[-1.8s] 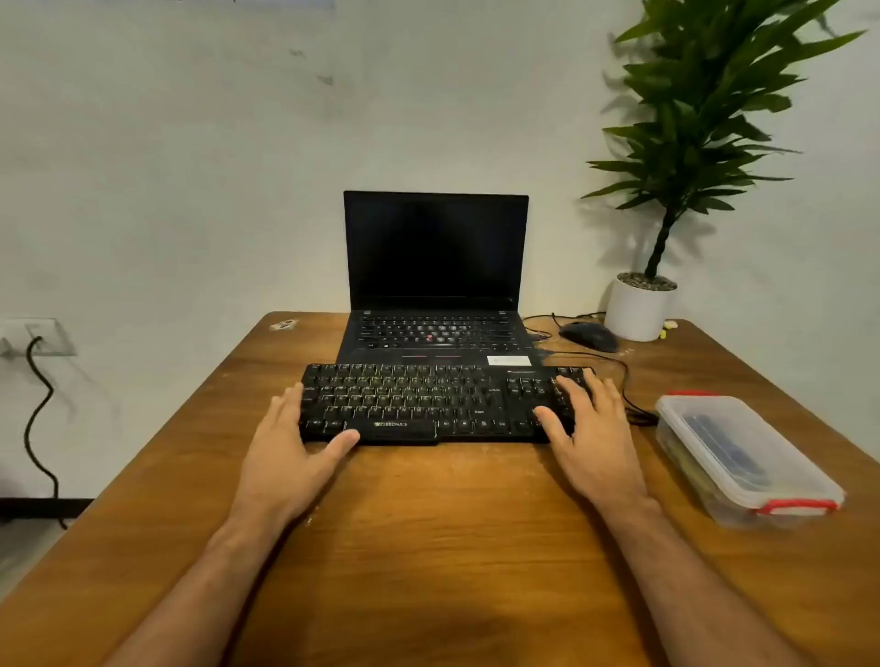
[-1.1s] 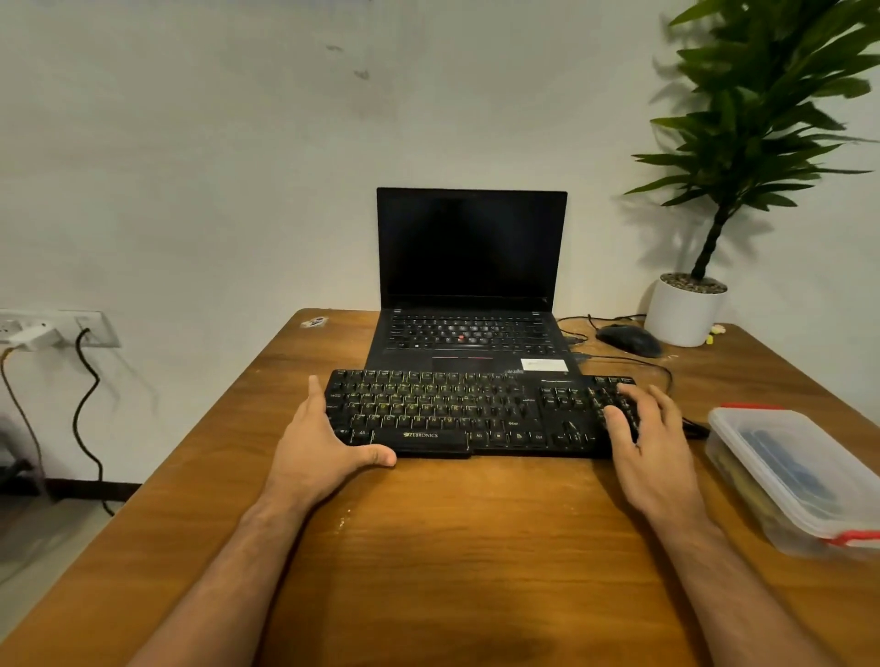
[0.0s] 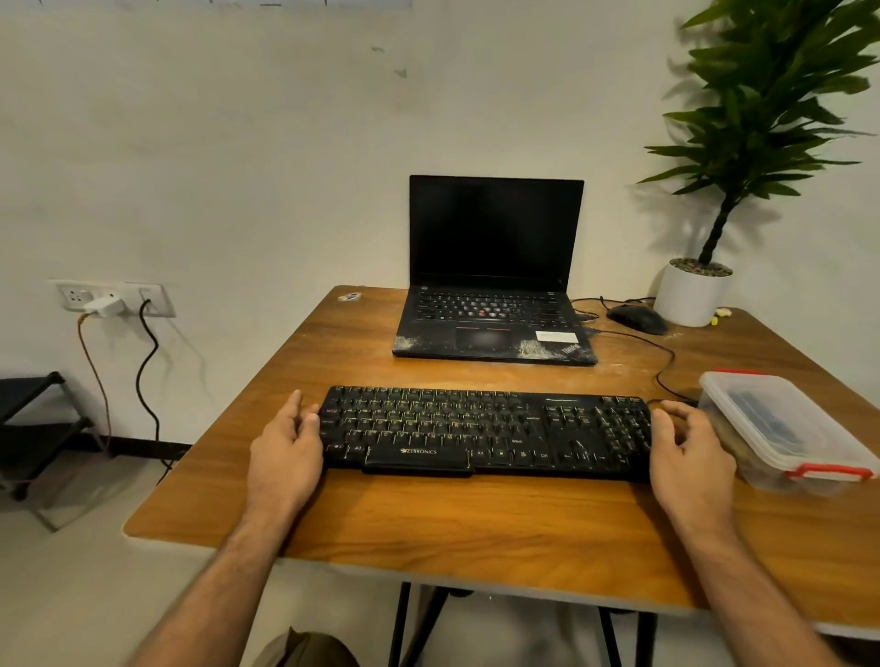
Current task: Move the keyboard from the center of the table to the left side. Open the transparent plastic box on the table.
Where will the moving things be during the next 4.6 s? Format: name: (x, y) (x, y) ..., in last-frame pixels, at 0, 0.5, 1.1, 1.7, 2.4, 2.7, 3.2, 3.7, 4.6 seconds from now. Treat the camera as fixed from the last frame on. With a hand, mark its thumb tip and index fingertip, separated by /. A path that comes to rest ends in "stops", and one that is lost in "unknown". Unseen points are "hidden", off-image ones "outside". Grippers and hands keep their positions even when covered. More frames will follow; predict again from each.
translucent plastic box lid: (785, 419) (785, 419) (785, 419) (783, 420) (775, 428) (758, 421) (799, 406) (866, 451) (868, 453)
left hand: (313, 407)/(296, 386) (298, 425)/(291, 388) (360, 422)/(344, 377) (755, 377)/(756, 354) (773, 406)/(738, 359) (737, 384)/(717, 376) (724, 379)/(748, 387) (726, 383)/(702, 370) (737, 395)/(711, 373)
right hand: (661, 411)/(663, 402) (663, 411)/(657, 412) (664, 428)/(643, 406) (835, 444)/(845, 422) (806, 448)/(826, 417) (747, 452)/(798, 414) (848, 429)/(830, 412) outside (800, 411)/(786, 399)

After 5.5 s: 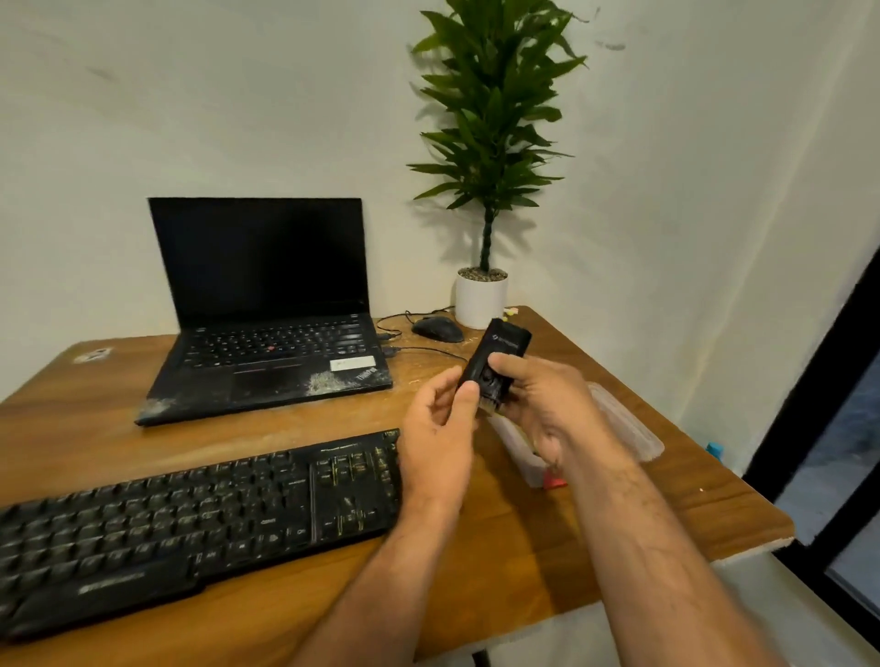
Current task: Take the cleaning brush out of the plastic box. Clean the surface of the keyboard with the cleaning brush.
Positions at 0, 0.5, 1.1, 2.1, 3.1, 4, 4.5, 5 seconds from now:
black rectangular cleaning brush: (494, 363) (203, 391) (73, 396) (10, 453) outside outside outside outside
left hand: (466, 383)/(455, 363) (162, 422)/(154, 388) (13, 437)/(22, 406) outside (9, 500)/(17, 500) outside unknown
right hand: (487, 364)/(486, 360) (187, 408)/(192, 391) (53, 425)/(51, 410) outside outside outside outside outside

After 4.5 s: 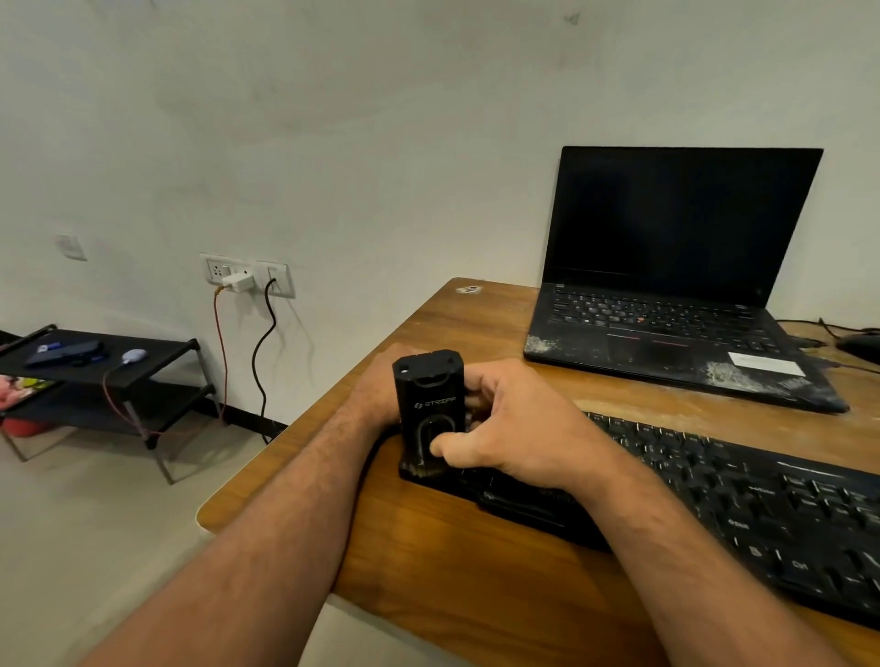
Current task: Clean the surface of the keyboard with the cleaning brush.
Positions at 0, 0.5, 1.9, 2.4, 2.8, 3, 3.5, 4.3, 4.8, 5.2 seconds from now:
black rectangular cleaning brush: (432, 411) (472, 371) (508, 352) (520, 351) (534, 355) (532, 353) (515, 359) (494, 351) (518, 349) (510, 366)
right hand: (430, 446)/(413, 406) (461, 408)/(453, 360) (501, 376)/(502, 336) (513, 379)/(515, 344) (525, 385)/(525, 348) (525, 383)/(523, 345) (507, 388)/(504, 350) (484, 379)/(482, 344) (503, 376)/(504, 338) (504, 399)/(496, 354)

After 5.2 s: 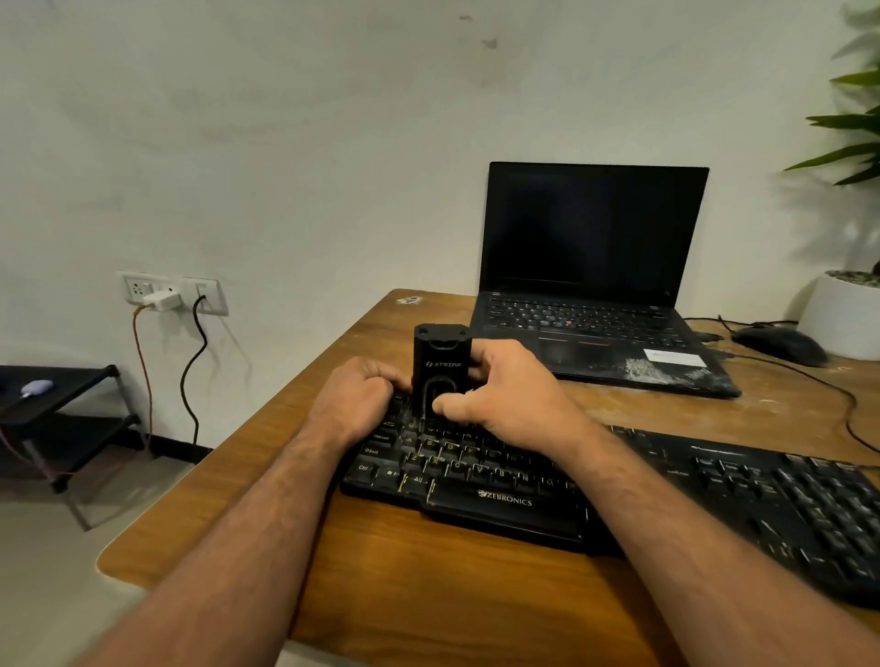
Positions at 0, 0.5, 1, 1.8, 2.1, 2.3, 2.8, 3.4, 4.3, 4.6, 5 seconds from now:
black rectangular cleaning brush: (441, 373) (453, 371) (426, 387) (392, 416) (391, 412) (400, 411) (403, 407) (442, 384) (454, 369) (458, 361) (451, 367)
left hand: (386, 388)/(418, 403) (385, 389)/(420, 399) (393, 385)/(421, 409) (378, 377)/(388, 379) (370, 391)/(385, 372) (381, 394)/(391, 378) (393, 391)/(390, 404) (395, 391)/(420, 404) stops
right hand: (436, 405)/(427, 361) (447, 396)/(443, 356) (426, 422)/(413, 370) (394, 454)/(377, 403) (394, 449)/(374, 402) (405, 447)/(385, 406) (415, 447)/(389, 403) (439, 420)/(425, 374) (446, 402)/(444, 362) (449, 389)/(451, 355) (452, 392)/(449, 359)

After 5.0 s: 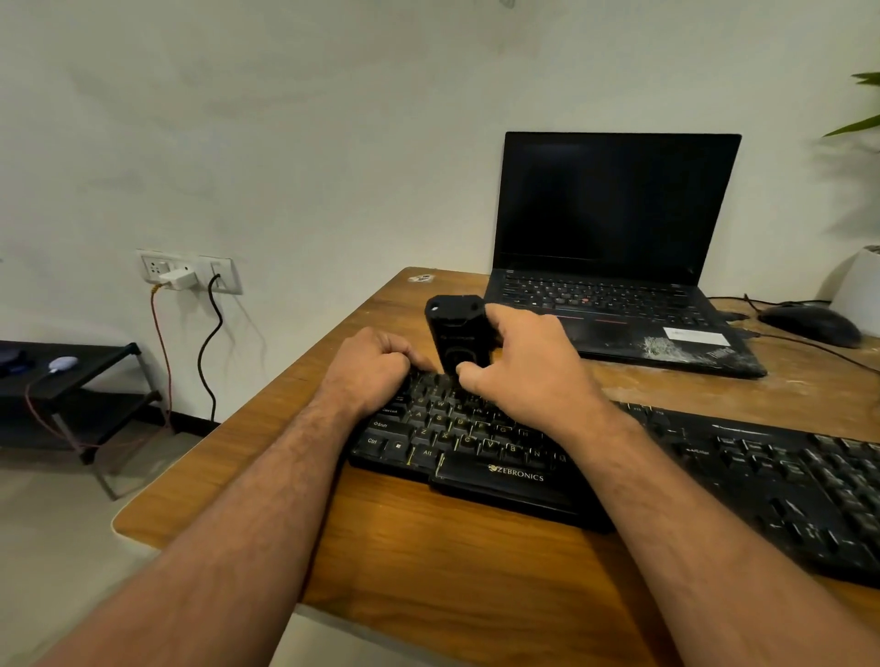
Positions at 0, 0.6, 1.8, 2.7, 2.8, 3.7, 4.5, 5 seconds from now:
black rectangular cleaning brush: (461, 340) (476, 333) (484, 340) (452, 344) (452, 340) (448, 359) (441, 382) (443, 368)
left hand: (402, 365)/(432, 374) (402, 362)/(428, 374) (415, 357)/(443, 369) (410, 334)/(435, 315) (411, 329)/(438, 318) (439, 333)/(441, 356) (428, 352)/(434, 373) (436, 346)/(434, 363)
right hand: (462, 365)/(459, 332) (472, 361)/(471, 325) (478, 370)/(475, 333) (444, 375)/(442, 338) (442, 367)/(441, 331) (446, 391)/(437, 348) (440, 415)/(427, 371) (441, 402)/(425, 354)

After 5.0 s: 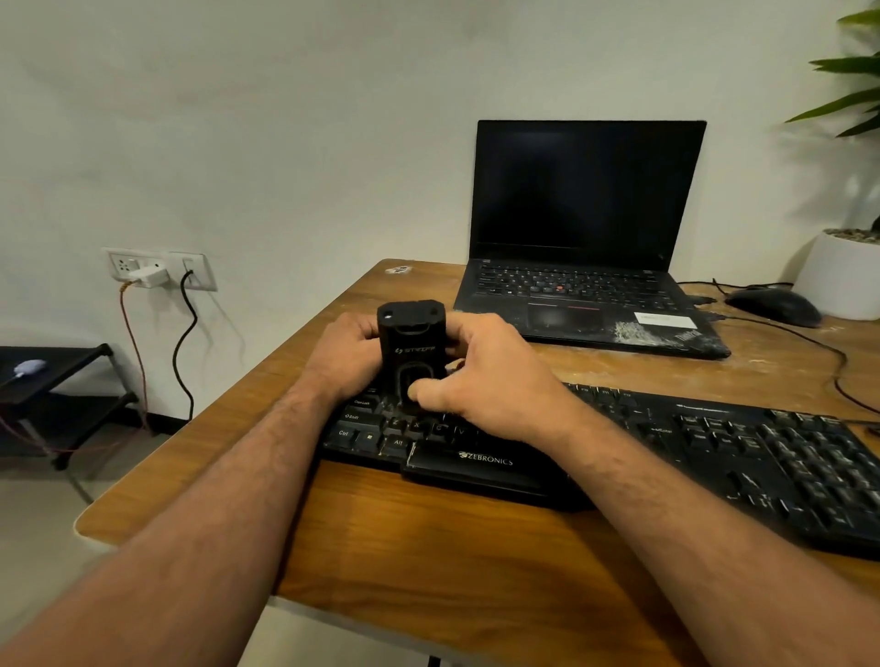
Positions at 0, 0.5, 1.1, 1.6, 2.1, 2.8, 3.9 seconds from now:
black rectangular cleaning brush: (413, 356) (424, 344) (445, 335) (466, 329) (472, 328) (484, 321) (429, 322)
left hand: (409, 336)/(406, 353) (416, 340)/(421, 354) (411, 358)/(423, 359) (406, 355)/(427, 357) (413, 362)/(427, 362) (400, 358)/(425, 365) (387, 358)/(425, 350)
right hand: (411, 390)/(395, 343) (418, 377)/(410, 335) (434, 368)/(431, 325) (452, 358)/(453, 314) (465, 358)/(464, 319) (473, 356)/(472, 314) (423, 351)/(423, 313)

